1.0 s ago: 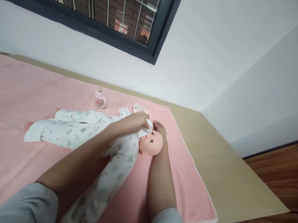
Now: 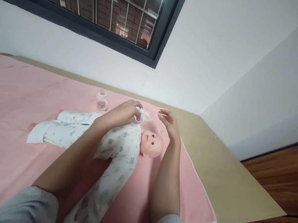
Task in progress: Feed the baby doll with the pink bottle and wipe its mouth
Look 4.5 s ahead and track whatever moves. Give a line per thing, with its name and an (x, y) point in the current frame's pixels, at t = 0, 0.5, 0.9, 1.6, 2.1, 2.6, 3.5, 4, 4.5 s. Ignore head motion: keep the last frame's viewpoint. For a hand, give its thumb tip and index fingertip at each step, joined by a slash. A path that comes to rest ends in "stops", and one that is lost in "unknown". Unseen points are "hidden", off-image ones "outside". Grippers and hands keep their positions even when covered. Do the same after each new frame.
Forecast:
white tissue: (140, 115) (135, 114) (151, 115) (141, 105) (141, 111) stops
clear bottle cap: (163, 133) (163, 133) (163, 133) (163, 133) (163, 133) (163, 133) (163, 133) (165, 133) (169, 126)
left hand: (129, 116)/(137, 124) (123, 105)/(129, 110) (102, 95)/(107, 96) (93, 94)/(97, 94) (97, 98)/(101, 95) (102, 100)/(105, 99) (106, 96)/(87, 84) unknown
right hand: (160, 117)/(160, 112) (139, 116)/(141, 119) (156, 112)/(159, 110) (147, 108)/(144, 104) (151, 114)/(148, 111) (157, 113)/(157, 112) (175, 131)/(177, 131) (163, 136)/(166, 128) (167, 126)/(170, 121)

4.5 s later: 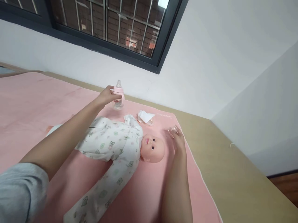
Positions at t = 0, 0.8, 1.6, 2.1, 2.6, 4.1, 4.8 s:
pink baby bottle: hidden (134, 122) (129, 124) (135, 124) (174, 127) (172, 133) (173, 133)
clear bottle cap: (173, 131) (152, 113) (145, 118) (144, 117) (181, 121) (178, 128) (178, 128)
right hand: (169, 130)/(173, 125) (146, 119)/(156, 100) (130, 144)/(142, 105) (127, 142)/(143, 107) (170, 128)/(183, 117) (169, 135)/(180, 125) (169, 135)/(181, 125)

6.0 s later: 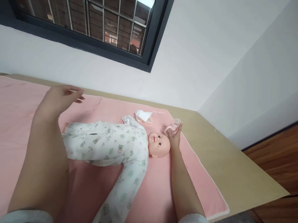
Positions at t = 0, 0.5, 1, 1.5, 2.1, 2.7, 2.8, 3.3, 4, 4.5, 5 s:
left hand: (85, 94)/(84, 95) (76, 95)/(72, 97) (79, 95)/(77, 97) (82, 95)/(79, 97) (86, 95)/(84, 97) (88, 96)/(86, 98) (88, 96)/(86, 98) (89, 96)/(88, 98) (91, 96)/(88, 98) stops
right hand: (168, 131)/(182, 124) (175, 131)/(186, 126) (175, 130)/(184, 126) (172, 130)/(181, 125) (172, 130)/(180, 125) (172, 129)/(179, 125) (172, 129)/(179, 125) (171, 128)/(178, 124) stops

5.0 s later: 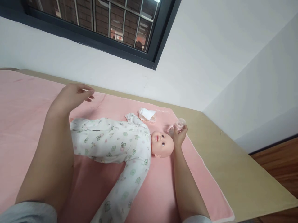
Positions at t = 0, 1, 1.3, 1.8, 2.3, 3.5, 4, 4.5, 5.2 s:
left hand: (96, 93)/(94, 94) (98, 94)/(96, 95) (98, 94)/(96, 96) (99, 95)/(97, 96) (99, 95)/(97, 96) (98, 96)/(96, 96) (93, 100)/(97, 96) (94, 102)/(97, 98) (94, 104)/(98, 99)
right hand: (175, 126)/(182, 124) (174, 127)/(182, 124) (174, 127)/(182, 124) (173, 127)/(182, 123) (173, 128)/(182, 124) (174, 129)/(182, 124) (178, 129)/(183, 125) (184, 130)/(187, 128) (186, 131)/(188, 131)

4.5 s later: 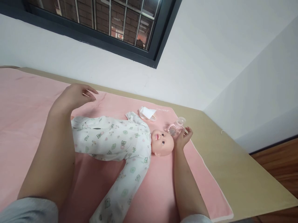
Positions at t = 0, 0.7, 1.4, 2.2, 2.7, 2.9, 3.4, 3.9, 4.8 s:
pink baby bottle: (177, 126) (177, 126) (177, 126) (176, 127) (184, 120) (171, 116) (151, 121) (151, 123) (121, 97)
clear bottle cap: (182, 121) (182, 121) (182, 121) (181, 122) (194, 117) (184, 107) (165, 113) (166, 116) (172, 131)
left hand: (94, 100)/(97, 96) (94, 102)/(98, 97) (93, 103)/(99, 98) (102, 101)/(102, 102) (127, 103)/(127, 102) (151, 117)/(150, 106) (151, 132)/(157, 114) (147, 131)/(154, 124) (126, 108)/(123, 93)
right hand: (184, 129)/(187, 127) (187, 130)/(188, 130) (187, 131)/(188, 130) (175, 124)/(187, 122) (189, 117)/(194, 115) (183, 112)/(182, 105) (162, 119)/(169, 104) (166, 118)/(166, 109) (170, 130)/(175, 127)

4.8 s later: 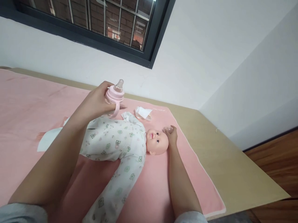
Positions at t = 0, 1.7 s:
pink baby bottle: (115, 97) (112, 108)
left hand: (120, 107)/(116, 93) (114, 110)/(104, 96)
right hand: (166, 129)/(171, 126) (176, 126)/(173, 127)

